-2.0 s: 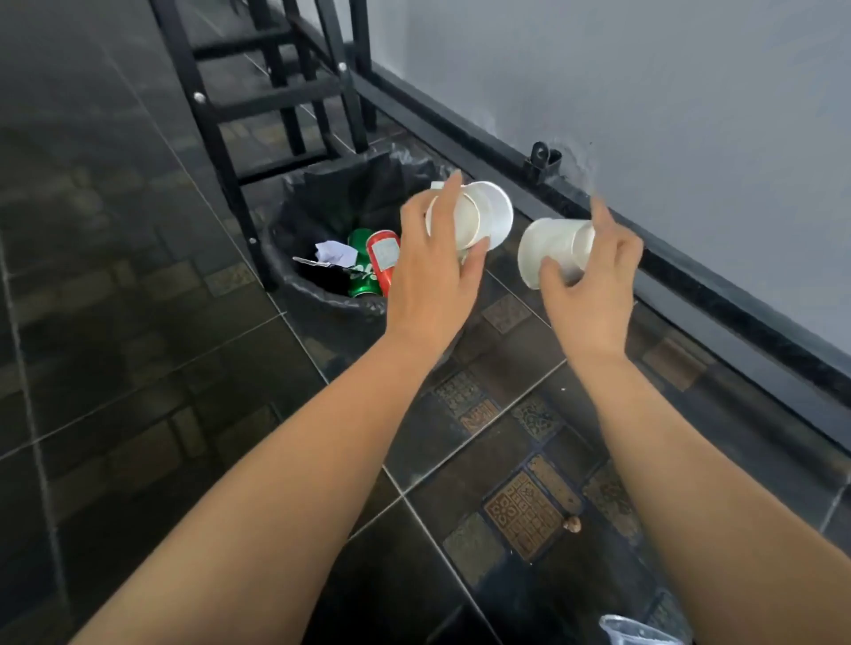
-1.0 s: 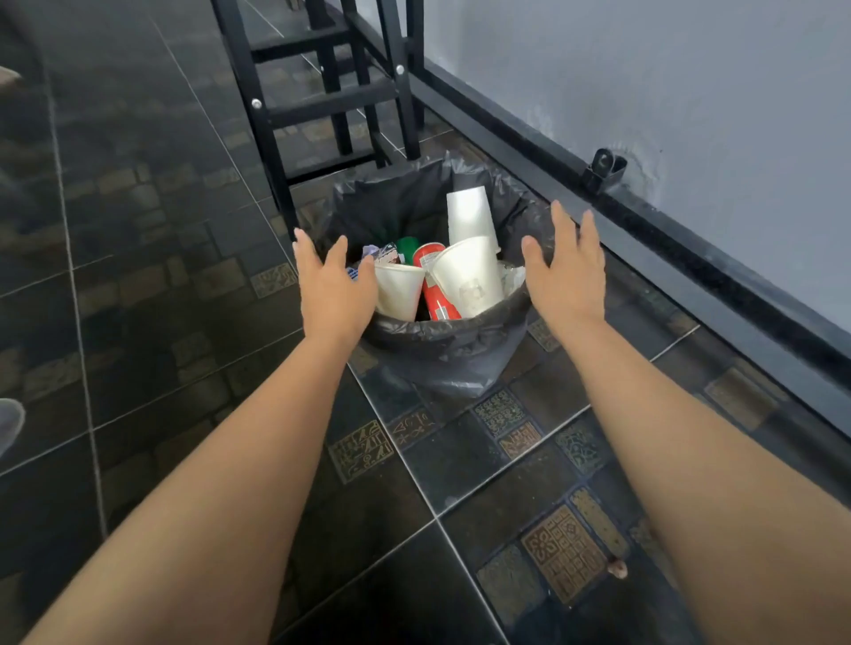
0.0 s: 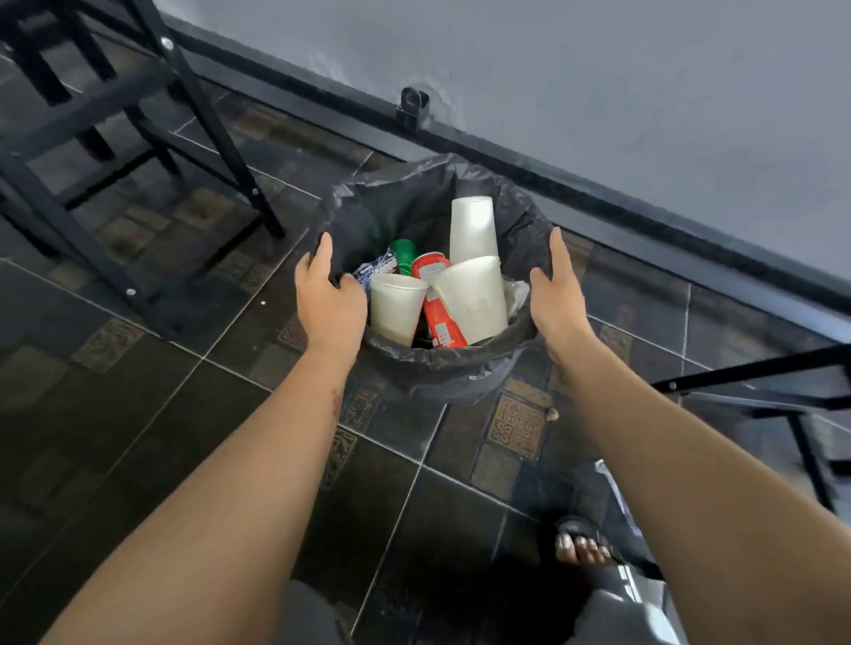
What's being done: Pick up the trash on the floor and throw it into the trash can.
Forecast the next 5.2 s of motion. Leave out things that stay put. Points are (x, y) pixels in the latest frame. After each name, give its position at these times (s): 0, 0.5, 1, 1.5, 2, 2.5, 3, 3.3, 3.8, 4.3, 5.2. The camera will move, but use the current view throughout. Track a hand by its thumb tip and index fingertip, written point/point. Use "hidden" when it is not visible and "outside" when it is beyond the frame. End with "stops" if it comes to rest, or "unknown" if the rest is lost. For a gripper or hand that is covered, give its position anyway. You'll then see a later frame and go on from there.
trash can with black liner: (432, 273) (444, 283) (476, 320) (484, 335) stops
clear plastic cup: (612, 487) (612, 487) (612, 487) (612, 487) (612, 487) (612, 487) (612, 487) (612, 487) (608, 484) (639, 374) (465, 262)
left hand: (344, 274)/(324, 233) (355, 268)/(337, 223) (368, 282)/(340, 246) (443, 305)/(417, 253) (425, 309)/(401, 262) (431, 309)/(404, 272) (447, 331)/(422, 289) (516, 364)/(485, 323) (514, 369)/(480, 324) (514, 371)/(480, 324) (429, 349)/(385, 299)
right hand: (544, 268)/(562, 227) (560, 280)/(578, 247) (574, 303)/(592, 269) (583, 412)/(583, 390) (563, 427)/(556, 416) (627, 340)/(642, 323) (559, 336)/(562, 303) (593, 403)/(614, 366) (609, 497)/(629, 457) (619, 382)/(688, 352) (504, 265)/(522, 220)

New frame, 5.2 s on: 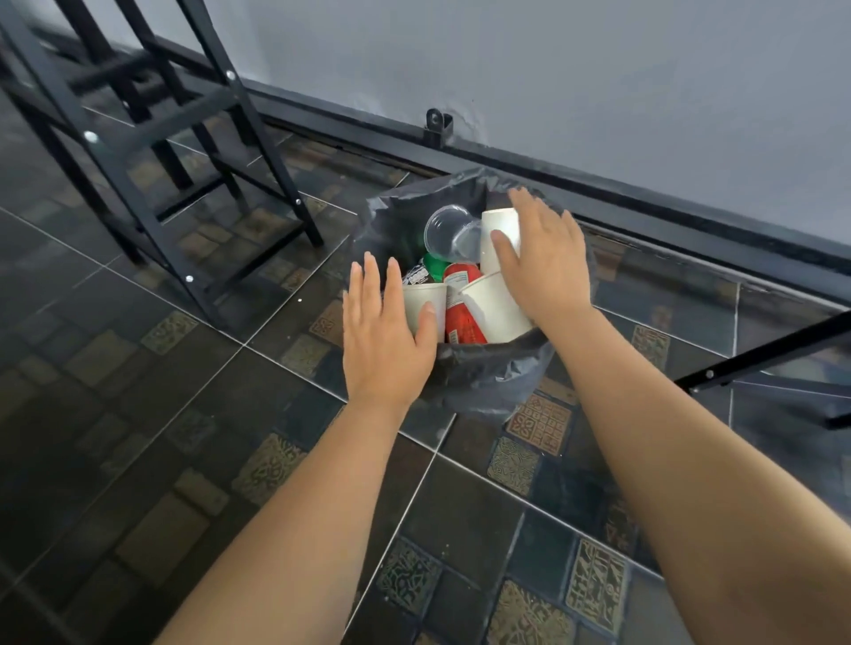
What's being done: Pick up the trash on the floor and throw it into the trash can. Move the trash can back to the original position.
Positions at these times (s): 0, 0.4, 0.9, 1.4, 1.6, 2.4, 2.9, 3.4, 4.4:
trash can with black liner: (468, 286) (462, 284) (463, 277) outside hidden hidden hidden hidden hidden
left hand: (425, 301)/(388, 261) (390, 263)/(372, 243) (370, 273)/(366, 238) outside unknown
right hand: (502, 228)/(519, 188) (555, 246)/(575, 215) (571, 260)/(585, 225) outside unknown

